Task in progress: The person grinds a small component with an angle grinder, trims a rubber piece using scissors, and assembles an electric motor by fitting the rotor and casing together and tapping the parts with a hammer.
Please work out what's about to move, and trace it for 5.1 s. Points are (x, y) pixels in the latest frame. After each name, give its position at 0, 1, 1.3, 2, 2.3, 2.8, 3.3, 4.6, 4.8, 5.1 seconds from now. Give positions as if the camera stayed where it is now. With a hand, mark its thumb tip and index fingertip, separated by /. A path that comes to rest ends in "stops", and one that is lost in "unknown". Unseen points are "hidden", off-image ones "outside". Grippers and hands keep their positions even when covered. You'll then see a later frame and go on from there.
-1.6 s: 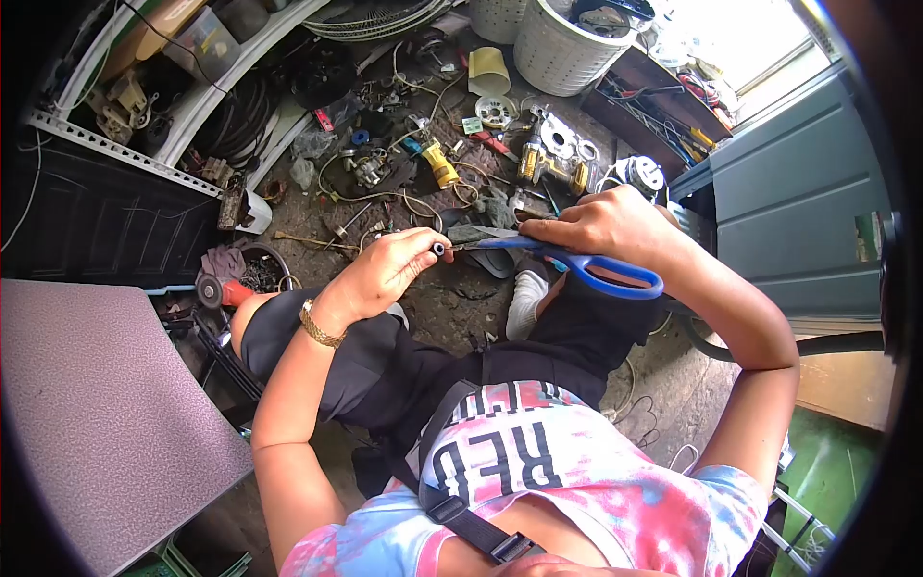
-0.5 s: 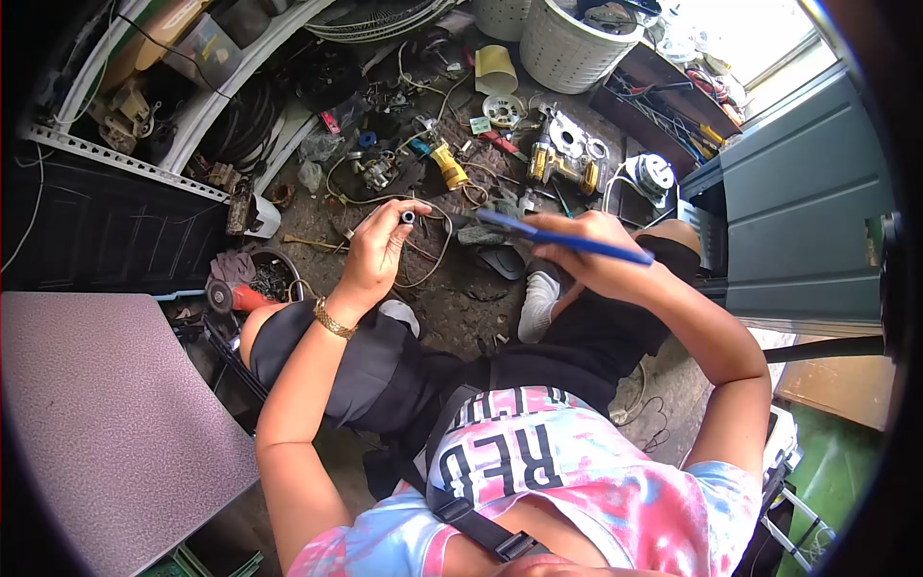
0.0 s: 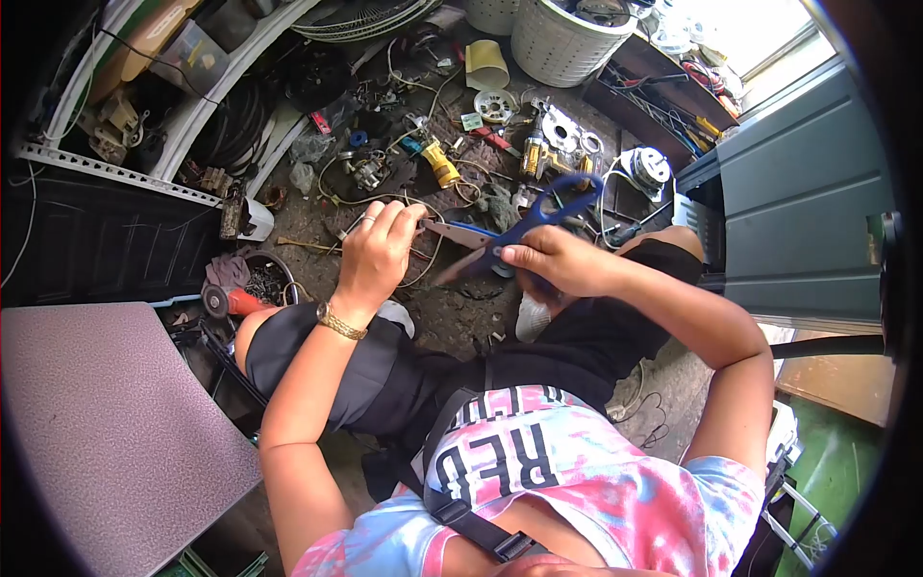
blue-handled scissors: (508, 241) (574, 213) (582, 247) stops
small black rubber ring: (420, 222) (429, 231) (445, 233) (433, 241) (436, 236) (436, 288) (419, 233) (506, 275) (489, 248) (323, 184)
grey-green rag: (493, 206) (493, 206) (493, 206) (493, 206) (493, 206) (480, 203) (488, 217) (568, 526) (610, 370) (673, 233)
left hand: (411, 230)/(416, 214) (434, 236)/(447, 235) (450, 237)/(460, 245) (437, 248)/(433, 237) (440, 242)/(436, 231) (456, 289)/(447, 254) (435, 240)/(434, 213) (521, 313)/(511, 263) (520, 288)/(523, 240) (336, 195)/(361, 179)
right hand: (505, 258)/(504, 280) (593, 226)/(599, 216) (477, 229)/(474, 212) (440, 244)/(448, 236) (450, 227)/(453, 239) (482, 230)/(487, 198) (501, 205)/(507, 198) (522, 328)/(549, 296) (713, 79)/(700, 68) (683, 218)/(680, 209)

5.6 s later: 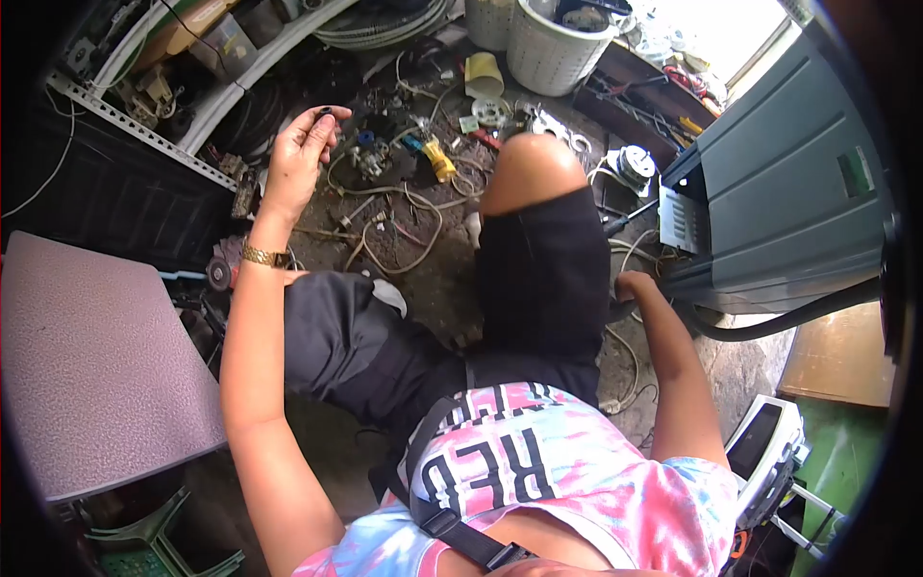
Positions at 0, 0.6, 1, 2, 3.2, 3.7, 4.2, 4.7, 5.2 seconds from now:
small black rubber ring: (325, 113) (429, 90) (406, 63) (467, 142) (449, 138) (451, 138) (426, 161) hidden hidden
grey-green rag: (620, 306) (608, 257) hidden hidden hidden hidden hidden hidden hidden
motor rotor with shaft: (348, 222) hidden hidden (349, 219) (414, 218) (424, 207) (425, 194) (402, 205) (372, 202)
left hand: (332, 117)/(349, 115) (429, 101)/(436, 101) (407, 68)/(408, 70) (381, 193)/(367, 181) (421, 183)/(405, 176) (430, 175)/(413, 163) (429, 165)/(412, 154) (405, 175)/(388, 164) (376, 171)/(359, 162)
right hand: (622, 301)/(623, 294) (460, 89)/(451, 77) (413, 61)/(414, 56) (468, 145)/(466, 140) (451, 139)/(449, 139) (453, 136)/(452, 139) (425, 160)/(427, 161) (433, 109)/(433, 113) (381, 126)/(386, 117)

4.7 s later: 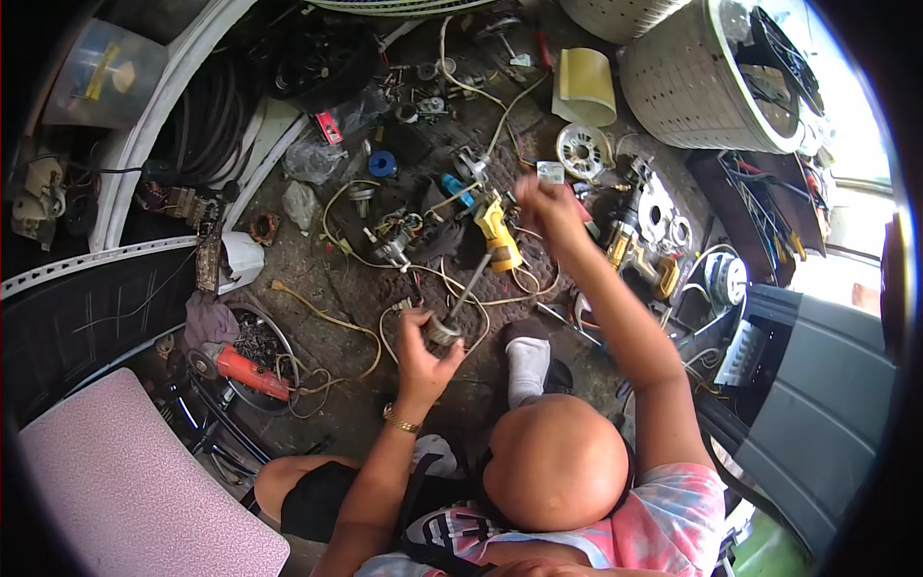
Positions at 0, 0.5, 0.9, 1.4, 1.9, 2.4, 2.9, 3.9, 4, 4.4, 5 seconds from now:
motor rotor with shaft: (441, 332) (393, 302) (439, 269) (469, 267) (483, 260) (502, 255) (509, 258) (486, 261) (500, 232) (537, 207) (545, 205)
black phone: (408, 144) (409, 139) (541, 189) (563, 220) (567, 232) (602, 244) (627, 216) (577, 179) (553, 139) (486, 131) (443, 140)
left hand: (458, 340)/(431, 318) (409, 311)/(377, 290) (459, 276)/(429, 255) (483, 275)/(456, 250) (498, 277)/(468, 249) (516, 270)/(491, 243) (518, 271)/(497, 243) (499, 272)/(474, 245) (510, 246)/(485, 219) (541, 220)/(521, 194) (549, 220)/(528, 172)
right hand: (517, 191)/(515, 197) (408, 151)/(417, 132) (565, 208)/(551, 172) (587, 243)/(573, 202) (594, 257)/(579, 217) (607, 263)/(607, 225) (634, 237)/(634, 199) (595, 197)/(590, 163) (570, 155)/(563, 124) (518, 127)/(492, 114) (460, 151)/(461, 149)

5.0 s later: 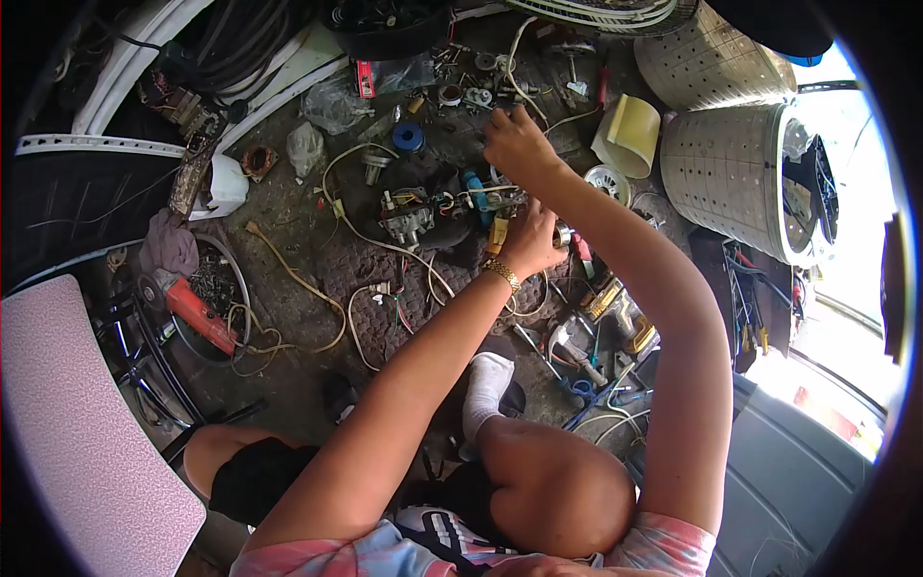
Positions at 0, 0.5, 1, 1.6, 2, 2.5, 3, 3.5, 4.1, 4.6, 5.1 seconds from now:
motor rotor with shaft: (562, 235) (542, 243) (465, 211) (408, 208) (422, 218) (433, 223) (440, 229) (481, 203) (496, 193) (508, 198) (516, 210)
black phone: (493, 137) (595, 151) (663, 185) hidden hidden hidden hidden hidden hidden hidden hidden
silver motor end casing: (502, 170) (502, 170) (502, 170) (498, 170) (509, 183) (507, 185) (503, 192) (501, 197) (515, 195) (531, 203) (532, 214)
left hand: (561, 250)/(558, 198) (544, 257)/(533, 221) (475, 226)/(459, 194) (416, 219)/(393, 190) (422, 232)/(406, 201) (435, 238)/(420, 207) (446, 236)/(424, 211) (481, 220)/(473, 178) (466, 214)/(462, 167) (487, 229)/(467, 183) (512, 228)/(510, 190)
right hand: (503, 154)/(504, 152) (604, 169)/(609, 140) (658, 192)/(682, 195) (506, 160)/(502, 168) (518, 168)/(506, 168) (516, 170)/(506, 171) (513, 178)/(505, 178) (504, 185)/(491, 188) (522, 177)/(494, 180) (545, 189)/(530, 194) (543, 203)/(533, 214)

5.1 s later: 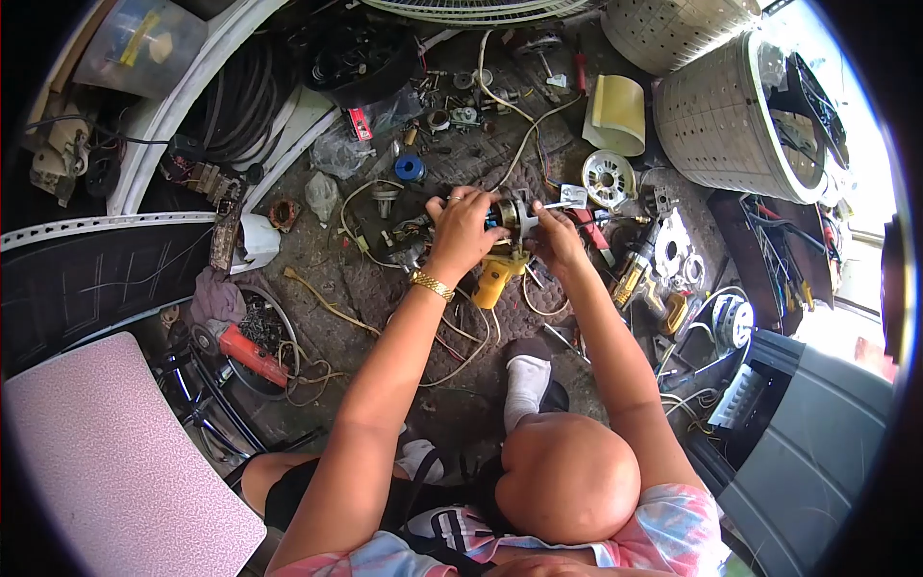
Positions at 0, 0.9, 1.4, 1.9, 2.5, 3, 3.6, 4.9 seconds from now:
motor rotor with shaft: (508, 215) (517, 198) stops
motor stator with copper windings: hidden (412, 243) (412, 249) (420, 258) (454, 275) (505, 271) (519, 271) (475, 272)
left hand: (507, 232)/(497, 198) (419, 240)/(365, 233) (416, 242)/(403, 239) (435, 270)/(402, 269) (450, 296)/(407, 249) (522, 311)/(474, 233) (535, 305)/(487, 232) (473, 292)/(435, 248)
right hand: (535, 202)/(531, 215) (543, 192)/(538, 204) (476, 212)/(485, 197) (430, 250)/(428, 227) (473, 293)/(470, 259) (526, 267)/(521, 238) (537, 287)/(527, 244) (645, 158)/(668, 156)

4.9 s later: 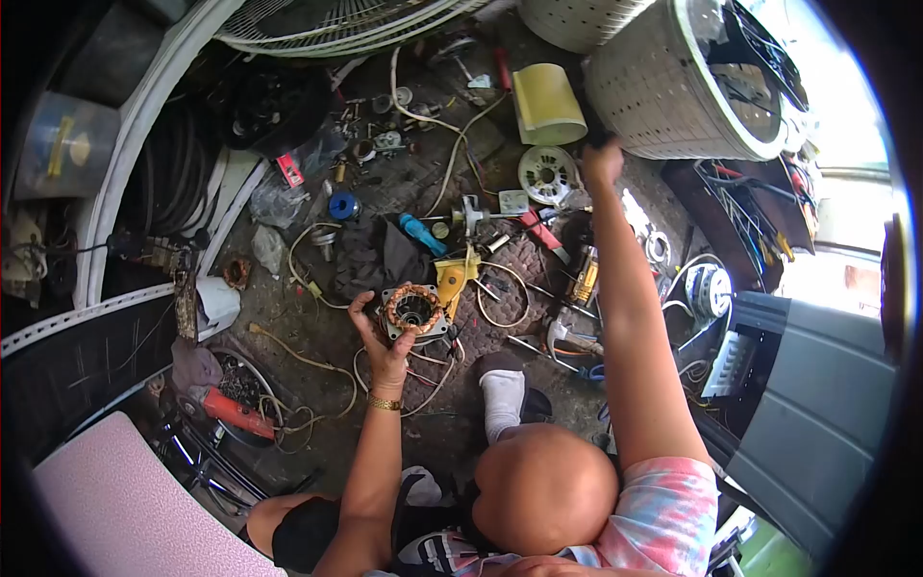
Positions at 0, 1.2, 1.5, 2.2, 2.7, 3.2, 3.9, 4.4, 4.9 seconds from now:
motor rotor with shaft: (457, 216) (457, 216) (457, 216) (456, 214) (485, 249) (430, 378) (413, 394) (419, 387) (427, 384)
black phone: (596, 134) (432, 171) (423, 169) (385, 184) stops
silver motor end casing: (472, 216) (472, 216) (472, 216) (472, 213) (504, 245) (436, 385) (412, 400) (413, 395) (426, 386)
motor stator with copper windings: (412, 310) (399, 309) (398, 311) (401, 317) (413, 361) (412, 397) (414, 392) (421, 391) (428, 390)
yellow plastic fan neck: (454, 281) (454, 281) (454, 281) (454, 281) (460, 314) (469, 289) (473, 288) (478, 295) (480, 303)
left hand: (411, 332)/(371, 292) (394, 328)/(375, 291) (393, 328)/(375, 295) (397, 338)/(376, 293) (392, 386)/(401, 327) (385, 417)/(414, 342) (386, 407)/(411, 336) (387, 411)/(414, 334) (398, 408)/(426, 335)
right hand: (583, 144)/(608, 137) (455, 182)/(438, 181) (450, 180)/(433, 176) (454, 214)/(479, 219) (487, 267)/(507, 231) (460, 406)/(448, 342) (448, 412)/(426, 372) (452, 424)/(421, 359) (463, 425)/(433, 358)

